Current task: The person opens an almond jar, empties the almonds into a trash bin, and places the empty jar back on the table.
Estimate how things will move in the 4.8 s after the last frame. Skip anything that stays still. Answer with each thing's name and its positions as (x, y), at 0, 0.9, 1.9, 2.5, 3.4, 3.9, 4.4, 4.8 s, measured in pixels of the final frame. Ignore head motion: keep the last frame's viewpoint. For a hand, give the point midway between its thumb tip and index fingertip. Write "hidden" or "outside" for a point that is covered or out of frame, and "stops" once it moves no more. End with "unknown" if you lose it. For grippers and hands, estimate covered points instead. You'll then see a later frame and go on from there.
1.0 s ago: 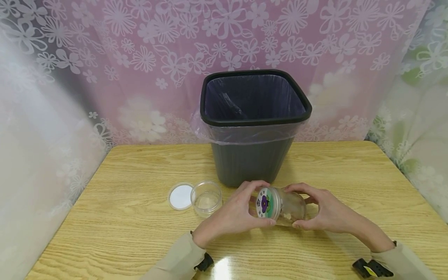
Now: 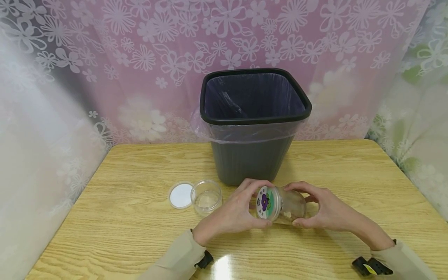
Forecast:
clear plastic almond jar: (289, 205) (288, 206) (288, 206) (288, 206) (292, 204) (307, 200) (313, 199) (313, 198)
round jar lid with purple and green label: (267, 203) (267, 202) (267, 203) (266, 203) (263, 207) (268, 212) (271, 214) (270, 215)
bunch of almonds: hidden hidden hidden hidden (284, 208) (307, 210) (310, 209) (311, 208)
left hand: (277, 204) (277, 201) (277, 204) (277, 201) (274, 207) (279, 208) (275, 213) (273, 207)
right hand: (292, 204) (292, 204) (292, 205) (292, 205) (297, 201) (312, 196) (317, 195) (318, 195)

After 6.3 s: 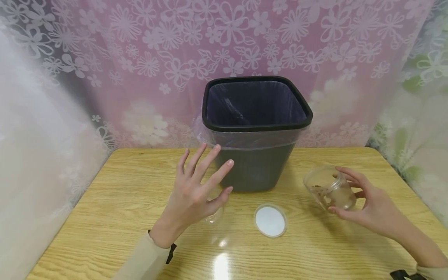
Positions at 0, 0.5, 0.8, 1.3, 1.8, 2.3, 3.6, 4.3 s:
clear plastic almond jar: (330, 190) (346, 170) (351, 156) (359, 130) (357, 107) (348, 94) (315, 73) (311, 72)
bunch of almonds: (325, 195) (338, 176) (343, 163) (350, 138) (347, 117) (341, 103) (301, 92) (303, 90)
left hand: (236, 175) (231, 159) (231, 151) (239, 142) (248, 136) (255, 136) stops
right hand: (340, 189) (357, 171) (361, 160) (367, 130) (369, 110) (356, 97) (316, 85) (309, 84)

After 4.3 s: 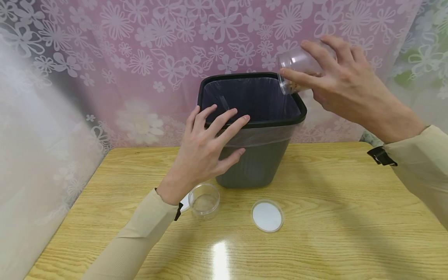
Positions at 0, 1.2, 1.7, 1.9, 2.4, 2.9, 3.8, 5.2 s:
clear plastic almond jar: (305, 68) (303, 67) (298, 67) (297, 67) (293, 70) (284, 75) (283, 70) (288, 68)
bunch of almonds: (296, 86) hidden hidden (277, 93) hidden hidden hidden hidden
right hand: (302, 80) (300, 82) (299, 85) (299, 84) (296, 85) (291, 87) (293, 85) (292, 78)

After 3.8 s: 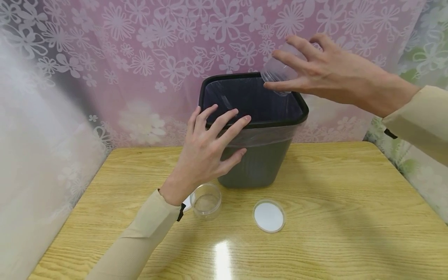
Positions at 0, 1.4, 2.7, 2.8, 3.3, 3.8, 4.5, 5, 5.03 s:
clear plastic almond jar: (284, 70) (289, 68) (318, 73) (320, 73) (334, 83) (345, 95) (352, 114) (353, 127) (354, 127)
left hand: (252, 135) (248, 137) (224, 162) (224, 164) (223, 169) (221, 176) (220, 183) (220, 187) (220, 188)
right hand: (294, 84) (294, 78) (322, 82) (327, 82) (345, 90) (354, 104) (364, 123) (365, 134) (365, 135)

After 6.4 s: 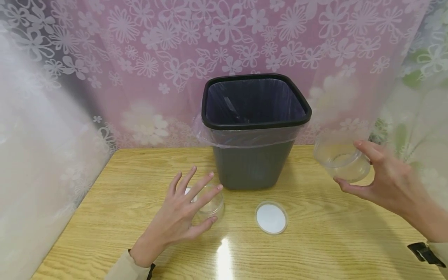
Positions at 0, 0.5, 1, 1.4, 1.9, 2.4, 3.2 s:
clear plastic almond jar: (342, 157) (333, 173) (327, 183) (319, 192) (307, 200) (296, 200) (287, 203)
left hand: (224, 201) (225, 205) (221, 205) (213, 202) (200, 196) (193, 193) (191, 196)
right hand: (354, 164) (343, 177) (337, 185) (328, 192) (315, 201) (305, 200) (290, 202)

